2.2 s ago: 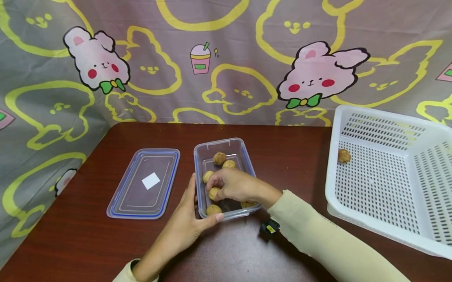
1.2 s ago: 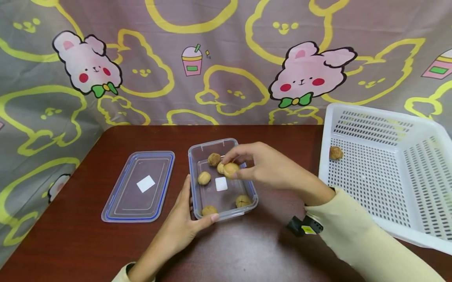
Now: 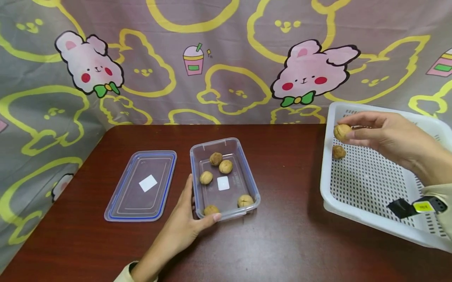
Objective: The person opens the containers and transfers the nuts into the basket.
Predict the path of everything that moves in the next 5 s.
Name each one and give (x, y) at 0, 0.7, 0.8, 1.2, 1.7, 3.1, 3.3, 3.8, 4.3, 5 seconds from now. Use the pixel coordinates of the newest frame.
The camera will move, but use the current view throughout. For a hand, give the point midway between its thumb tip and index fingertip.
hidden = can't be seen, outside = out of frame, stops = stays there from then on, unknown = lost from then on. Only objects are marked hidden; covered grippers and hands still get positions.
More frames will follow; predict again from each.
light brown walnut: (343, 132) (355, 138) (354, 140) (350, 145) (346, 148) stops
right hand: (342, 130) (357, 136) (355, 137) (351, 140) (347, 144) (340, 112) (328, 113) (282, 132) (241, 159) (212, 188)

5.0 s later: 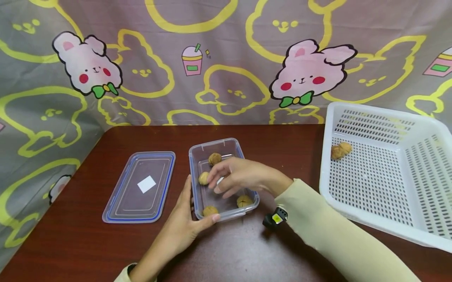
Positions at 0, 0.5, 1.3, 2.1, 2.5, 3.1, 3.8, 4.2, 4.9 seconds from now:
light brown walnut: (210, 211) (210, 211) (208, 209) (207, 195) (218, 174) (273, 146) (342, 134) (364, 127) (364, 140)
right hand: (211, 189) (208, 200) (206, 208) (204, 196) (215, 174) (270, 145) (345, 131) (367, 121) (366, 138)

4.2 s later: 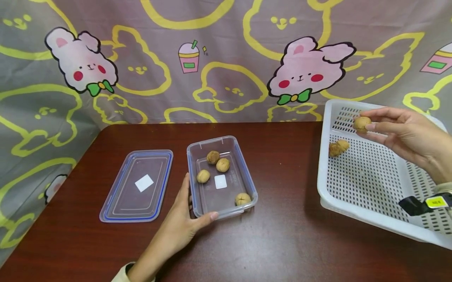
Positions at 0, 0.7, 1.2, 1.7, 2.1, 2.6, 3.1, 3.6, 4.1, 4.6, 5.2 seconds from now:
light brown walnut: (362, 125) (362, 138) (357, 148) stops
right hand: (365, 118) (363, 135) (358, 143) (357, 146) (355, 145) (357, 134) (344, 124) (308, 123) (265, 129) (231, 147) (209, 164)

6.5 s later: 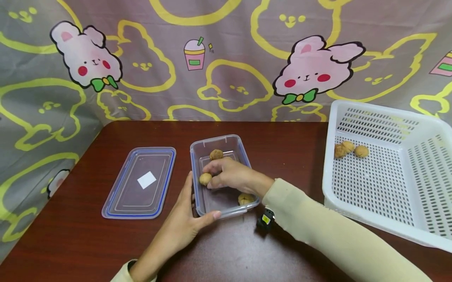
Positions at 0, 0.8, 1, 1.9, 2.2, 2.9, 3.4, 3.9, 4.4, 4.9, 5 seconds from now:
pale oval walnut: (206, 179) (205, 179) (208, 176) (251, 157) (284, 145) (354, 126) (351, 144) (342, 161) (341, 165) stops
right hand: (204, 181) (203, 180) (205, 177) (249, 156) (282, 143) (356, 122) (352, 141) (342, 160) (340, 165) stops

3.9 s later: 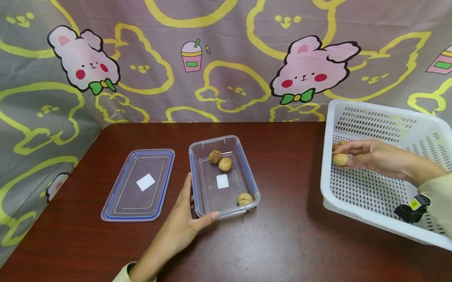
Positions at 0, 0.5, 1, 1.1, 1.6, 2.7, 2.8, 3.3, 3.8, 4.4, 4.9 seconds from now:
right hand: (341, 160) (338, 164) (338, 164) (338, 163) (339, 157) (344, 129) (343, 126) (316, 124) (271, 140) (227, 158) (216, 158)

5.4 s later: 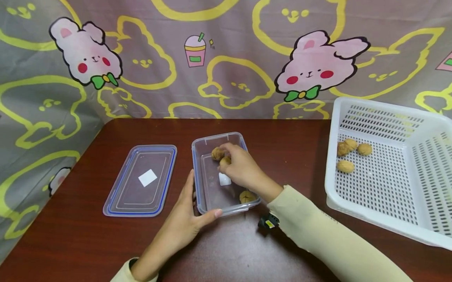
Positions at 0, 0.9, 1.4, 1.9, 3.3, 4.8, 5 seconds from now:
tan oval walnut: (225, 163) (209, 176) (208, 179) (208, 177) (311, 132) (366, 150) (364, 154)
right hand: (218, 159) (211, 174) (206, 180) (205, 178) (311, 130) (366, 147) (364, 150)

